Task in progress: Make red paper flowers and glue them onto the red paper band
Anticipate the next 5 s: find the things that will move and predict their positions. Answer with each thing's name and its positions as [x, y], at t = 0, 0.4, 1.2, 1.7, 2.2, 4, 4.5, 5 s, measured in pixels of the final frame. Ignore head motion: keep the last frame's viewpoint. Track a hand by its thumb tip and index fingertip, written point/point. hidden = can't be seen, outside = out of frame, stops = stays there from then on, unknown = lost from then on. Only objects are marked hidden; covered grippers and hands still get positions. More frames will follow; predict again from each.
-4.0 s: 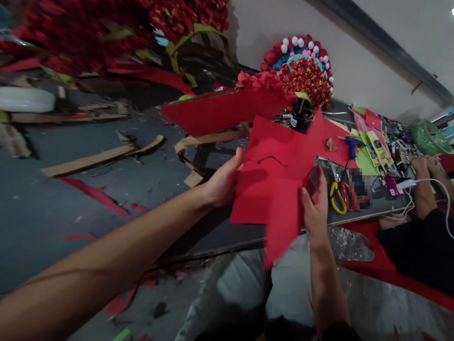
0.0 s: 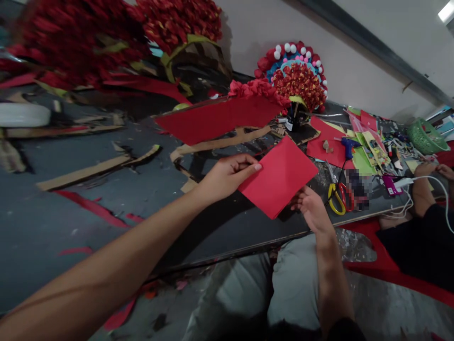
red paper sheet with a black squiggle: [279, 177] [277, 189] [273, 202] [272, 200] [263, 207] [275, 203] [292, 161] [290, 169]
left hand: [266, 169]/[259, 175] [266, 180]/[261, 181] [257, 212]/[264, 196] [257, 214]/[264, 199] [256, 214]/[269, 197] [258, 210]/[264, 199] [276, 160]/[273, 177] [288, 185]/[283, 181]
right hand: [303, 196]/[292, 189] [290, 191]/[290, 201] [293, 200]/[278, 197] [282, 211]/[275, 199] [269, 213]/[264, 192] unknown

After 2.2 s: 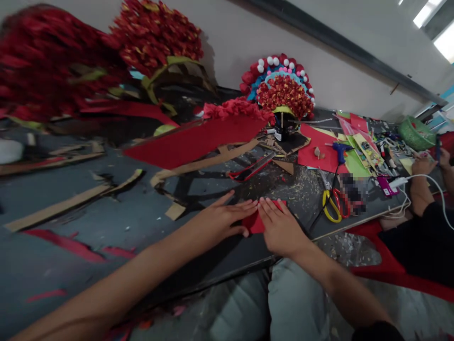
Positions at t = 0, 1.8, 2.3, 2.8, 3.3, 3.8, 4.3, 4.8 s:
red paper sheet with a black squiggle: [257, 221] [267, 217] [280, 172] [280, 181] [274, 175] [276, 175] [269, 167] [266, 168]
left hand: [250, 230]/[262, 209] [250, 226]/[256, 213] [263, 174]/[262, 190] [278, 199]/[274, 193] [275, 193]/[270, 188] [276, 198]/[274, 189] [271, 189]/[270, 182] [273, 195]/[269, 194]

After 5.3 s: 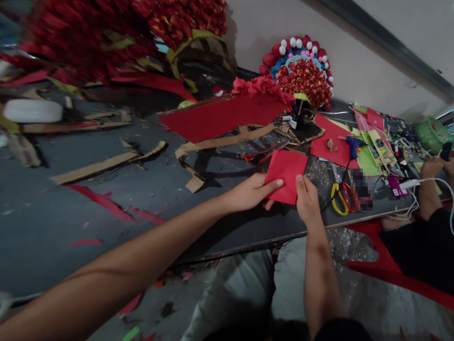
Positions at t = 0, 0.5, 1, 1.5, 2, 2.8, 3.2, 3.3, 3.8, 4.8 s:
red paper sheet with a black squiggle: [286, 176] [285, 191] [276, 200] [287, 174] [278, 155] [297, 155] [303, 161] [305, 160] [296, 180] [279, 139]
left hand: [288, 182]/[274, 203] [287, 181]/[278, 196] [280, 174]/[267, 193] [285, 176]/[275, 185] [270, 168]/[279, 174] [279, 171]/[274, 156] [276, 165]/[278, 162] [278, 167]/[280, 165] [285, 186]/[268, 190] [248, 153]/[243, 148]
right hand: [297, 177]/[292, 191] [299, 174]/[294, 192] [296, 173]/[294, 192] [295, 175]/[294, 190] [274, 184]/[282, 168] [305, 173]/[303, 171] [306, 172]/[306, 174] [309, 171]/[310, 175] [304, 177]/[301, 168] [313, 175]/[311, 174]

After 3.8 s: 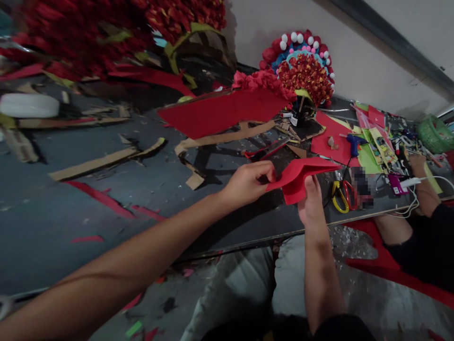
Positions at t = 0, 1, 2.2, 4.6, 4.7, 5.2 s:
red paper sheet with a black squiggle: [298, 177] [281, 136] [273, 172] [291, 196] [291, 195] [313, 172]
left hand: [287, 183]/[269, 187] [250, 149]/[244, 145] unknown
right hand: [306, 174]/[302, 165] [314, 172]/[312, 171] [298, 204]/[294, 210] [348, 216]/[343, 204] [340, 215]/[338, 205] [352, 208]/[354, 197]

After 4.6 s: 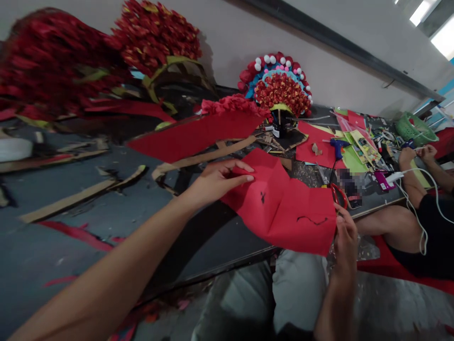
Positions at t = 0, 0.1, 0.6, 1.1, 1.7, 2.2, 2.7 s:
red paper sheet with a black squiggle: [278, 206] [278, 204] [299, 179] [288, 185] [282, 172] [223, 173] [210, 203]
left hand: [252, 178]/[250, 174] [252, 178]/[250, 175] [253, 173]/[253, 169] [252, 172]/[252, 169] [282, 171]/[286, 174] [38, 116]/[81, 120] [60, 166]/[92, 175]
right hand: [336, 217]/[332, 205] [329, 217]/[327, 207] [339, 208]/[341, 197] [337, 186]/[337, 181] [284, 176]/[281, 177] [309, 182]/[299, 183] [311, 173]/[309, 170]

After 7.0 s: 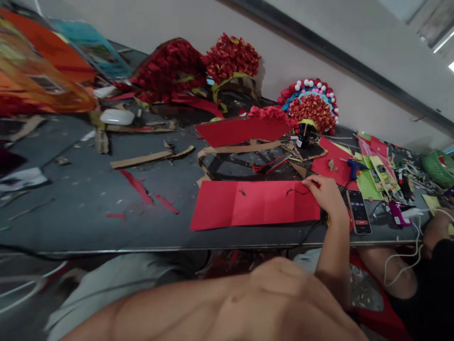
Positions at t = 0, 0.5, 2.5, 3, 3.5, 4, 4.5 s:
red paper sheet with a black squiggle: [257, 204] [257, 204] [265, 201] [271, 196] [276, 180] [257, 182] [288, 166]
right hand: [305, 181]/[301, 185] [313, 183]/[298, 176] unknown

